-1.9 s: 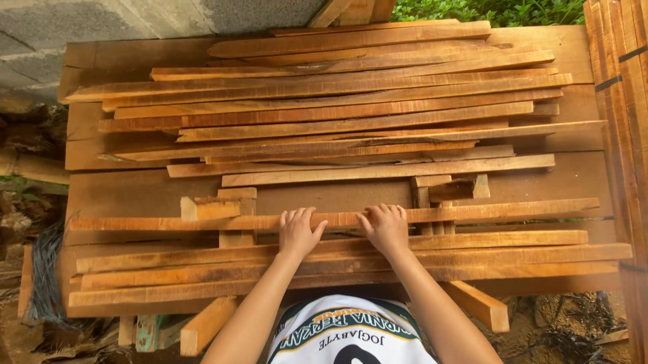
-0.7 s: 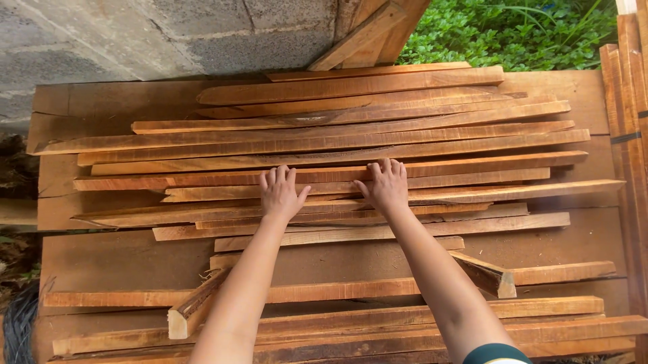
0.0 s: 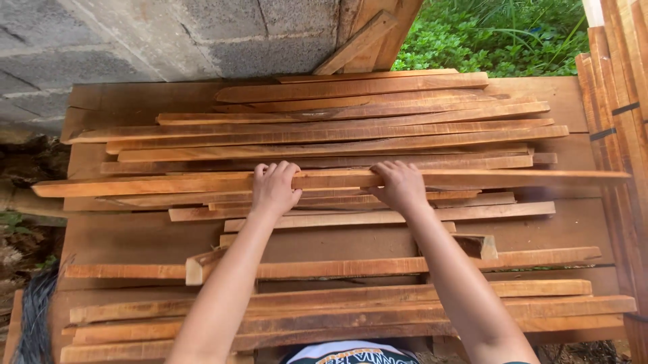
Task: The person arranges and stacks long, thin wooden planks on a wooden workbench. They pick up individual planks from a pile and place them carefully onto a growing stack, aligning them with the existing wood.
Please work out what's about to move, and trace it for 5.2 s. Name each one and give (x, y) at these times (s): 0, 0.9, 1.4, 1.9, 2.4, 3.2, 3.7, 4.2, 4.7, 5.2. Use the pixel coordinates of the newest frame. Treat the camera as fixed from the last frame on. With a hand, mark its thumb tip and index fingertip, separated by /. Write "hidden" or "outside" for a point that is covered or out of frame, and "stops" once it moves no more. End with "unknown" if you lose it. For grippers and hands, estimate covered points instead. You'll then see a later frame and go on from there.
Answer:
reddish-brown wooden plank: (332, 179) (347, 308) (348, 300) stops
left hand: (299, 193)/(295, 173) (333, 312)/(315, 322) (326, 309)/(316, 293) (320, 306)/(314, 292) (317, 300)/(312, 294) (328, 308)/(315, 297) (325, 307)/(314, 296) (324, 303)/(316, 292) (337, 311)/(317, 300) (328, 305)/(316, 297)
right hand: (371, 190)/(374, 170) (376, 323)/(387, 296) (372, 311)/(380, 293) (376, 307)/(377, 295) (372, 303)/(372, 292) (370, 307)/(377, 300) (369, 306)/(369, 293) (369, 305)/(369, 292) (373, 311)/(380, 295) (363, 308)/(364, 296)

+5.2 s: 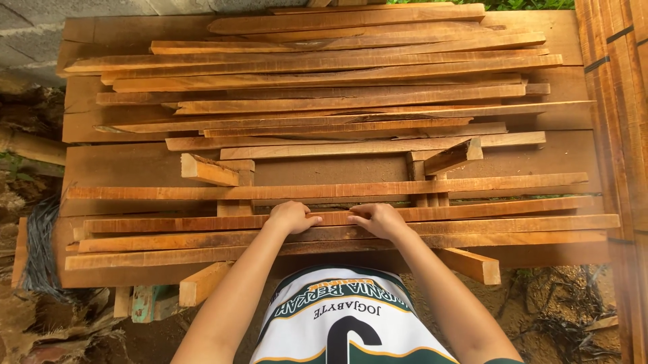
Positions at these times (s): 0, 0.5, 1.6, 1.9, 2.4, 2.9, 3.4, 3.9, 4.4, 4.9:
long orange wooden plank: (331, 190) (331, 190) (334, 201) (334, 208) (336, 215) stops
left hand: (319, 219)/(308, 217) (315, 217)/(314, 208) (321, 207)/(311, 198) (324, 214)/(313, 201) (325, 226)/(316, 212) (323, 231)/(315, 211) (323, 232)/(316, 216) (324, 236)/(317, 217) (325, 257)/(319, 208) (326, 256)/(320, 209)
right hand: (352, 219)/(353, 213) (354, 217)/(352, 208) (352, 202)/(366, 194) (356, 211)/(369, 202) (357, 222)/(366, 207) (355, 220)/(362, 208) (361, 223)/(366, 206) (350, 227)/(354, 210) (344, 220)/(354, 213) (324, 207)/(351, 214)

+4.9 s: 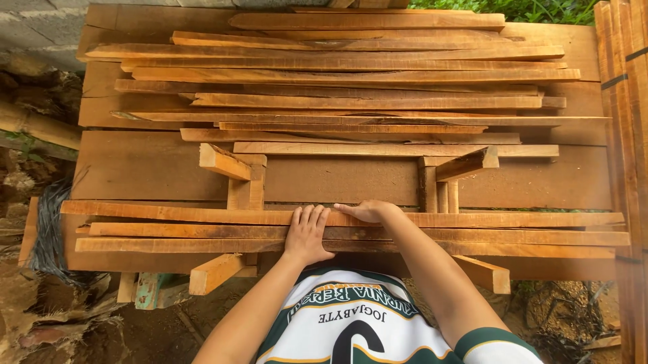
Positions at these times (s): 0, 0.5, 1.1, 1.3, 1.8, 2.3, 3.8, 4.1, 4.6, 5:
long orange wooden plank: (341, 218) (343, 214) (337, 217) (337, 217) (337, 217) (342, 184) (340, 186) (338, 189) (341, 186) (344, 184)
dark-stained wooden plank: (342, 233) (342, 233) (342, 233) (342, 233) (342, 233) (339, 198) (338, 202) (336, 205) (340, 201) (343, 196)
tan wooden plank with dark patch: (344, 246) (344, 246) (344, 246) (344, 246) (338, 248) (341, 210) (340, 212) (338, 215) (342, 213) (343, 208)
left hand: (330, 256)/(327, 209) (331, 255)/(327, 207) (283, 252)/(286, 264) (282, 248)/(283, 257) (273, 236)/(292, 242) (292, 193)/(286, 207) (311, 226)/(310, 178) (309, 226)/(311, 179) (333, 217)/(313, 177) (325, 167)/(315, 180)
right hand: (332, 207)/(358, 215) (333, 202)/(362, 209) (399, 255)/(390, 264) (401, 240)/(392, 251) (406, 237)/(392, 246) (394, 195)/(398, 211) (356, 226)/(364, 175) (357, 227)/(364, 179) (355, 206)/(366, 177) (371, 168)/(385, 178)

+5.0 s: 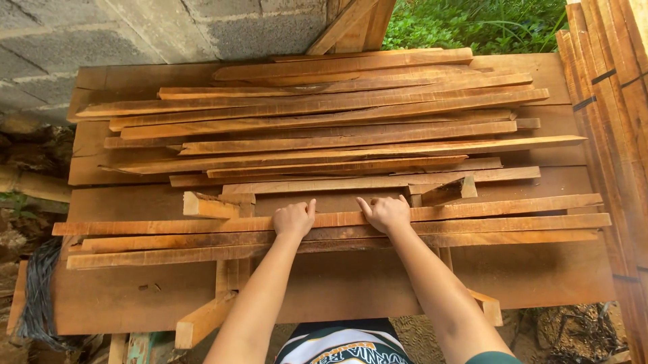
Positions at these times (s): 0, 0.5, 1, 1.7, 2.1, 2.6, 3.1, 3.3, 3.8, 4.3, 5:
dark-stained wooden plank: (333, 234) (333, 234) (333, 234) (333, 234) (333, 234) (333, 234) (333, 234) (333, 234) (333, 234) (355, 228) (345, 230)
tan wooden plank with dark patch: (334, 246) (334, 246) (334, 246) (334, 246) (334, 246) (334, 246) (338, 245) (333, 248) (362, 242) (354, 243) (333, 243)
left hand: (313, 204)/(305, 217) (311, 216)/(303, 230) (324, 213)/(319, 214) (323, 211)/(319, 209) (368, 226)/(358, 207) (389, 237)/(360, 210) (401, 242)/(359, 213) (403, 235)/(371, 220) (500, 250)/(498, 201) (465, 245)/(464, 198) (450, 246)/(448, 196)
right hand: (358, 202)/(373, 210) (361, 210)/(373, 225) (363, 203)/(369, 210) (358, 204)/(358, 202) (405, 231)/(409, 217) (495, 255)/(491, 236) (542, 222)/(555, 211) (536, 219)/(546, 213) (545, 224)/(548, 215) (523, 229)/(523, 214) (500, 213)/(493, 205)

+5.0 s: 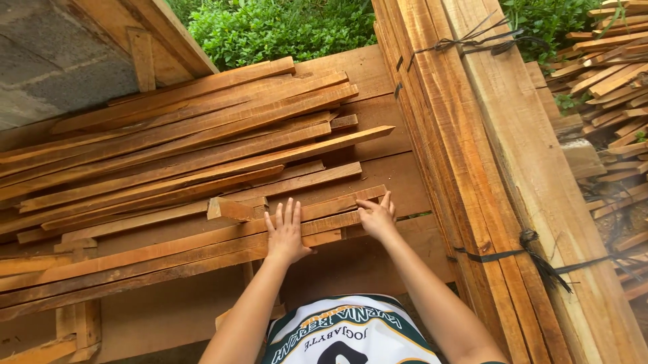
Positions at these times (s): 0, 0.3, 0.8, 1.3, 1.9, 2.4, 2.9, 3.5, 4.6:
reddish-brown wooden plank: (372, 192) (372, 192) (372, 192) (357, 192) (363, 194) (364, 198) (364, 197) (374, 193) (370, 192)
right hand: (359, 209)/(356, 202) (388, 197)/(400, 187) (376, 200)/(376, 190) (376, 201)/(373, 201) (386, 189)/(381, 196) (400, 180)/(379, 190) (379, 188)/(377, 188) (388, 177)/(383, 180) (369, 222)/(369, 208)

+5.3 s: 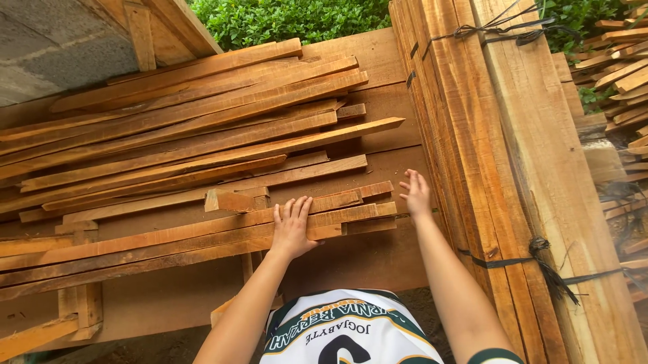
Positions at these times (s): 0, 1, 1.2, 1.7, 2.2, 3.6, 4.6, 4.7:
long orange wooden plank: (172, 231) (172, 231) (172, 231) (172, 231) (172, 231) (172, 231) (191, 227) (191, 228)
tan wooden plank with dark patch: (170, 258) (170, 258) (170, 258) (172, 261) (191, 257) (197, 253) stops
left hand: (318, 244)/(309, 198) (320, 245)/(311, 198) (319, 244)/(312, 197) (319, 247)/(312, 199) (317, 244)/(311, 198) (316, 243)/(311, 198) (322, 213)/(309, 200) (321, 214)/(309, 200)
right hand: (414, 169)/(406, 169) (351, 230)/(356, 226) (346, 232)/(352, 229) (349, 231)/(354, 231) (399, 217)/(397, 217) (405, 170)/(392, 175) (358, 197)/(368, 199) (360, 198)/(369, 197)

